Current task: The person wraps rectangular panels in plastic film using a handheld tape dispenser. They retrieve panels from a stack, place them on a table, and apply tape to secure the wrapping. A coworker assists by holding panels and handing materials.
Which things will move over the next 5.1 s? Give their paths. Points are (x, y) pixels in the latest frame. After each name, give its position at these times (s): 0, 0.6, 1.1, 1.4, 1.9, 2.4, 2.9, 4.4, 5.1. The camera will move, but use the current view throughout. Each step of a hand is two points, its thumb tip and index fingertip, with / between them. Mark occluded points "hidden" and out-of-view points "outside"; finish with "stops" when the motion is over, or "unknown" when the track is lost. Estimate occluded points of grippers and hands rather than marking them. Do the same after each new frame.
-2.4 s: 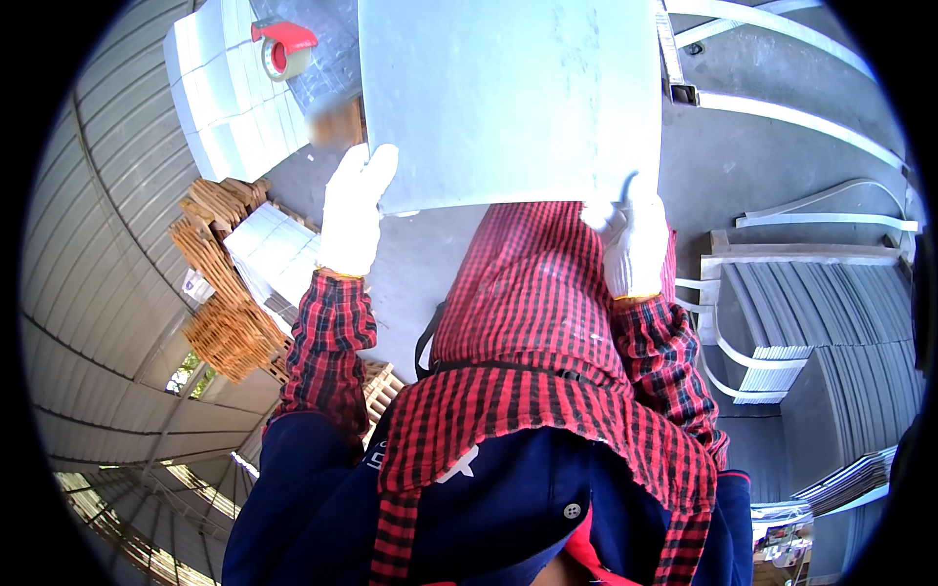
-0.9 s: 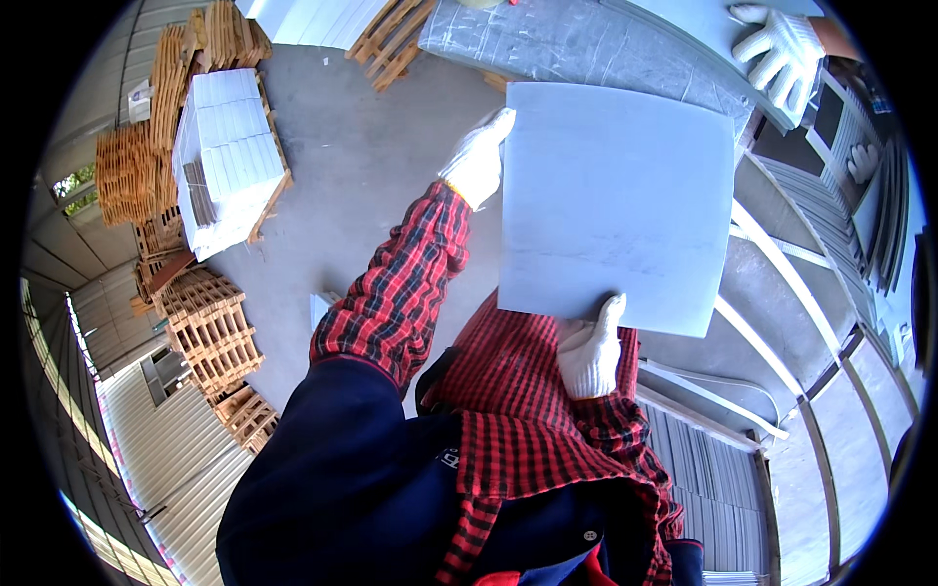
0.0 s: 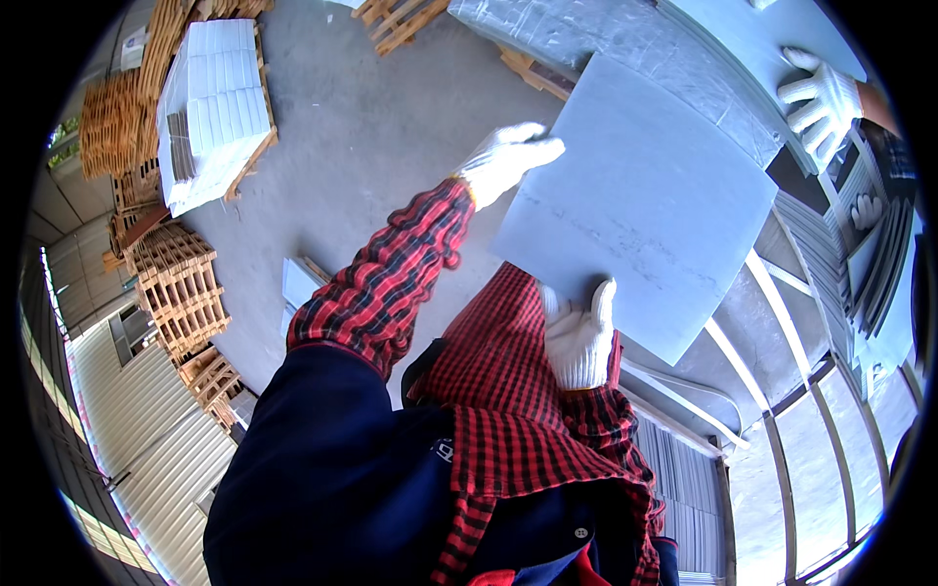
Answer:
gray square panel: (639, 205) (643, 205) (643, 196) (637, 196) (672, 260) (679, 281) (759, 279) (769, 38) (783, 36)
left hand: (563, 148)/(545, 135) (546, 131)/(558, 151) (565, 143)/(548, 149) (527, 106)/(560, 146) (658, 177)/(637, 151) (631, 267)/(669, 193) outside/(651, 29) outside (696, 22)/outside
right hand: (613, 282)/(586, 264) (610, 280)/(580, 260) (738, 312)/(705, 282) (737, 273)/(713, 257) (694, 368)/(705, 359) (709, 390)/(687, 352) (803, 427)/(800, 365) (859, 146)/(839, 144) (849, 126)/(867, 138)

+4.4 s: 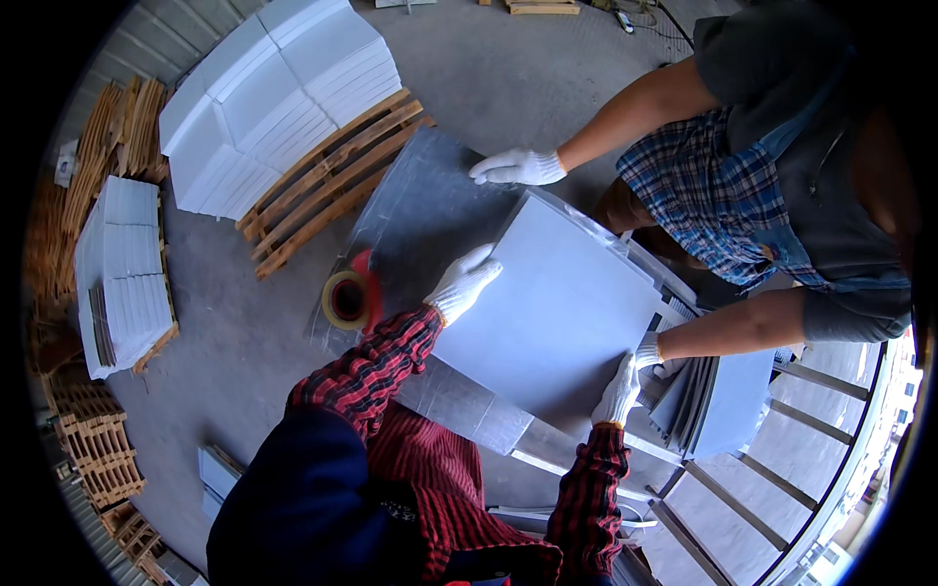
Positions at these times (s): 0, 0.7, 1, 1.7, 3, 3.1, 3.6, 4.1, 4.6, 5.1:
gray square panel: (545, 305) (557, 302) (553, 310) (569, 301) hidden hidden hidden hidden hidden hidden
stack of gray square panels: (548, 308) (548, 308) (548, 308) (577, 306) (443, 283) (434, 286) (437, 282) (463, 210) (474, 302) hidden
left hand: (498, 267)/(497, 248) (472, 334)/(455, 281) (486, 338)/(454, 291) (487, 300)/(462, 270) (494, 318)/(500, 290) (493, 306)/(497, 282) (496, 254)/(495, 251) (501, 170)/(495, 153) (514, 408)/(512, 400) (590, 572)/(596, 563)
right hand: (634, 355)/(617, 354) (618, 353)/(646, 342) (610, 387)/(604, 379) (599, 386)/(607, 371) (513, 382)/(519, 336) (507, 384)/(513, 335) (428, 368)/(438, 361) (393, 497)/(388, 491) (427, 522)/(423, 513) outside

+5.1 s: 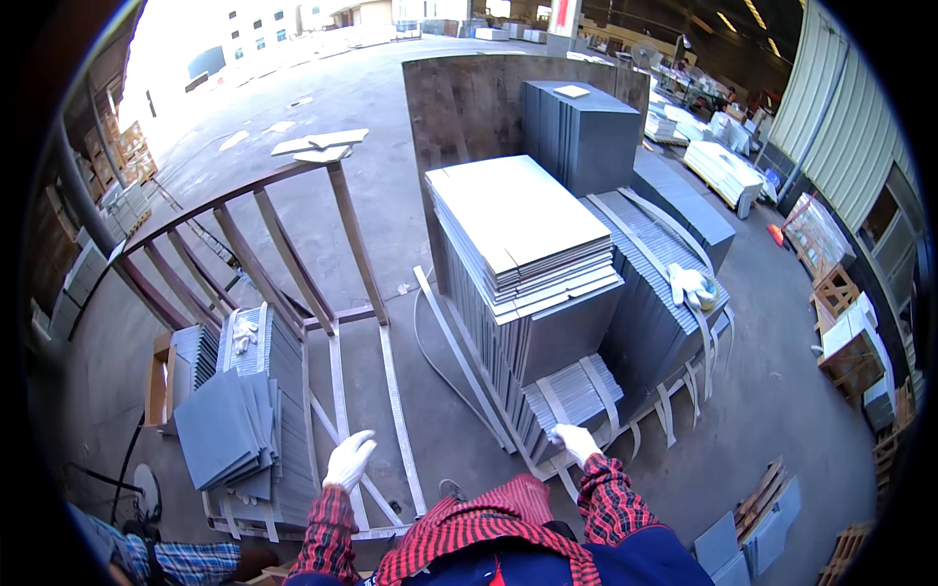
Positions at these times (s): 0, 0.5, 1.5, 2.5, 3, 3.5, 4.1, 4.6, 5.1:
white cardboard box: (513, 209) (513, 209) (512, 163) (497, 148) (484, 153) (495, 145) (511, 168) (507, 163) (522, 171)
left hand: (372, 444)/(371, 434) (475, 306)/(460, 288) (438, 182)/(439, 167) (459, 82)/(453, 73) (423, 92)/(433, 79) (453, 104)/(455, 83) (379, 98)/(390, 101) (371, 96)/(380, 100) (441, 99)/(453, 91)
right hand: (553, 433)/(551, 435) (589, 275)/(593, 273) (590, 180)/(607, 158) (592, 105)/(590, 97) (549, 181)/(553, 174) (565, 96)/(567, 93) (623, 123)/(609, 115) (596, 99)/(599, 112) (609, 113)/(595, 118)

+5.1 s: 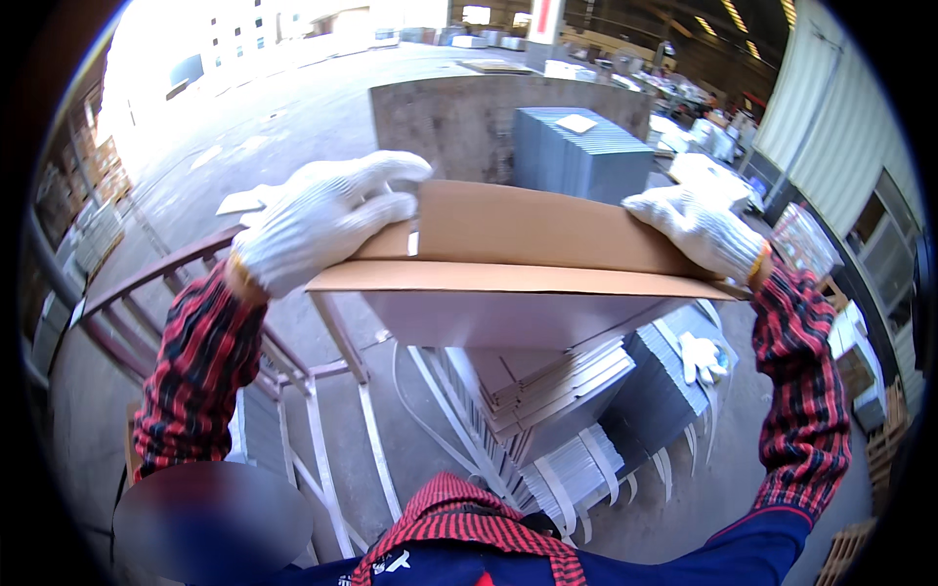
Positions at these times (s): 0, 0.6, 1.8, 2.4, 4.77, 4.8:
white cardboard box: (520, 286) (491, 245) (512, 198) (478, 234) hidden hidden
left hand: (397, 201)/(416, 180) (415, 249)/(414, 161) (391, 229)/(398, 185) (390, 327)/(414, 298) unknown
right hand: (650, 207)/(625, 206) (612, 222)/(620, 184) (631, 217)/(638, 198) (548, 174)/(547, 159) outside outside

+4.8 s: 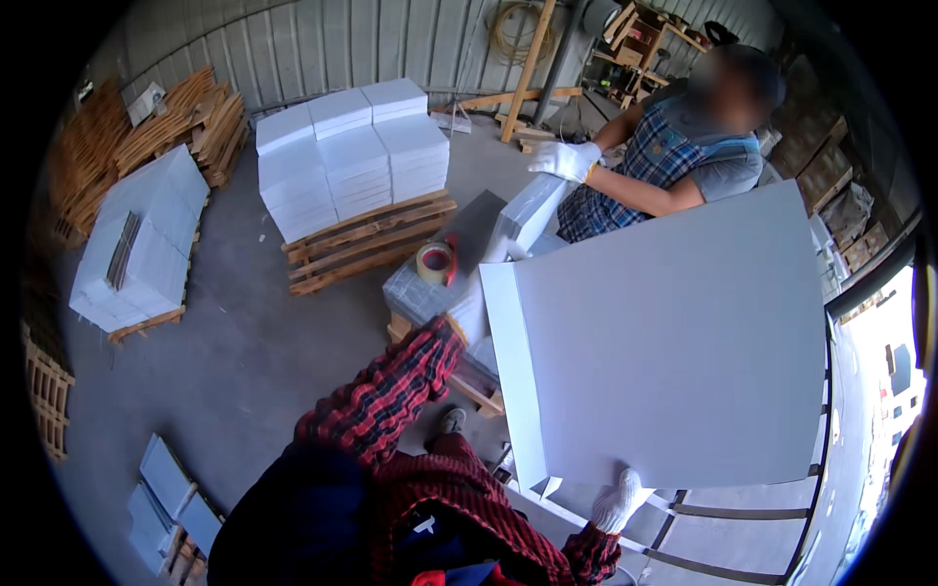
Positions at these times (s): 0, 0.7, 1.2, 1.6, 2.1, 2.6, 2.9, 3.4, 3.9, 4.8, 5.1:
white cardboard box: (660, 344) (657, 355) (604, 379) (591, 357) (581, 320) (579, 279) (545, 264) (554, 275) (512, 305) (510, 286) (505, 286)
left hand: (506, 247)/(527, 259) (571, 182)/(574, 200) (573, 189)/(575, 202) (571, 200)/(570, 211) (557, 219)/(561, 225) (553, 170)/(554, 158) (554, 142)/(564, 144) (571, 171)/(584, 168) (525, 236)/(526, 233) (532, 239)/(532, 207) (529, 243)/(529, 214)
right hand: (623, 471)/(647, 448) (542, 411)/(570, 413) (452, 380)/(492, 396) (458, 338)/(477, 345) (455, 301)/(461, 307) (461, 274)/(477, 283) (464, 273)/(479, 283) (467, 290)/(485, 300) (438, 344)/(445, 362) (493, 292)/(506, 296) (476, 299)/(496, 291)

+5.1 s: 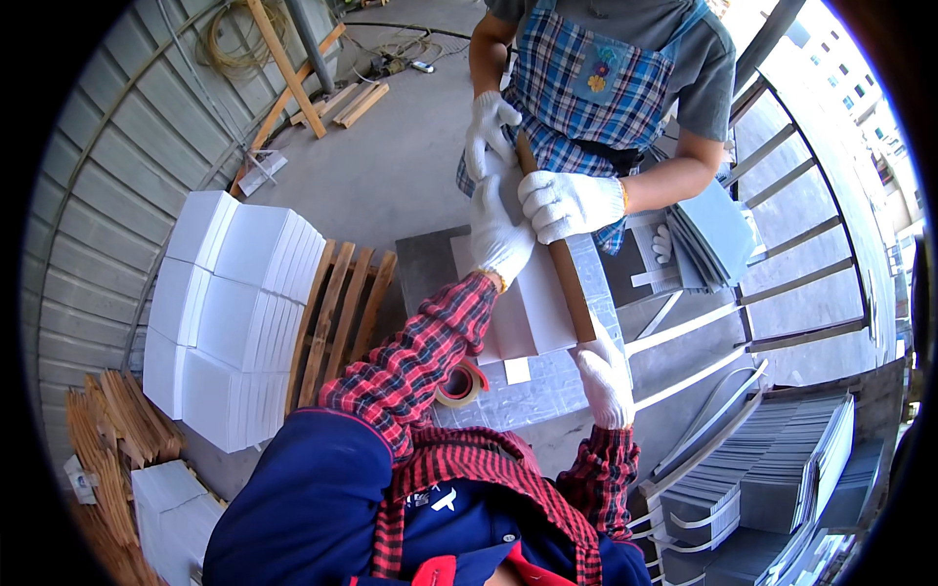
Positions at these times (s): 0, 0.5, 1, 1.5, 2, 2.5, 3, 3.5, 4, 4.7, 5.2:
red tape dispenser with tape roll: (460, 384) (460, 384) (460, 384) (466, 395) (503, 461) (543, 490) (546, 459) (536, 423) (522, 406) (510, 341) (497, 264)
left hand: (526, 211)/(494, 179) (485, 206)/(493, 207) (579, 327)/(579, 316) (600, 313)/(587, 305) (590, 291)/(586, 282) (541, 441)/(561, 426) (543, 417)/(560, 411) (542, 388)/(557, 381) (539, 350)/(526, 372) (472, 142)/(482, 137) (495, 163)/(510, 161)
right hand: (580, 351)/(576, 311) (535, 345)/(553, 304) (540, 356)/(581, 330) (479, 383)/(498, 374) (507, 472)/(520, 442) (556, 498)/(592, 465) (554, 471)/(601, 442) (547, 444)/(591, 413) (537, 430)/(573, 401) (537, 394)/(563, 337) (518, 310)/(543, 261)

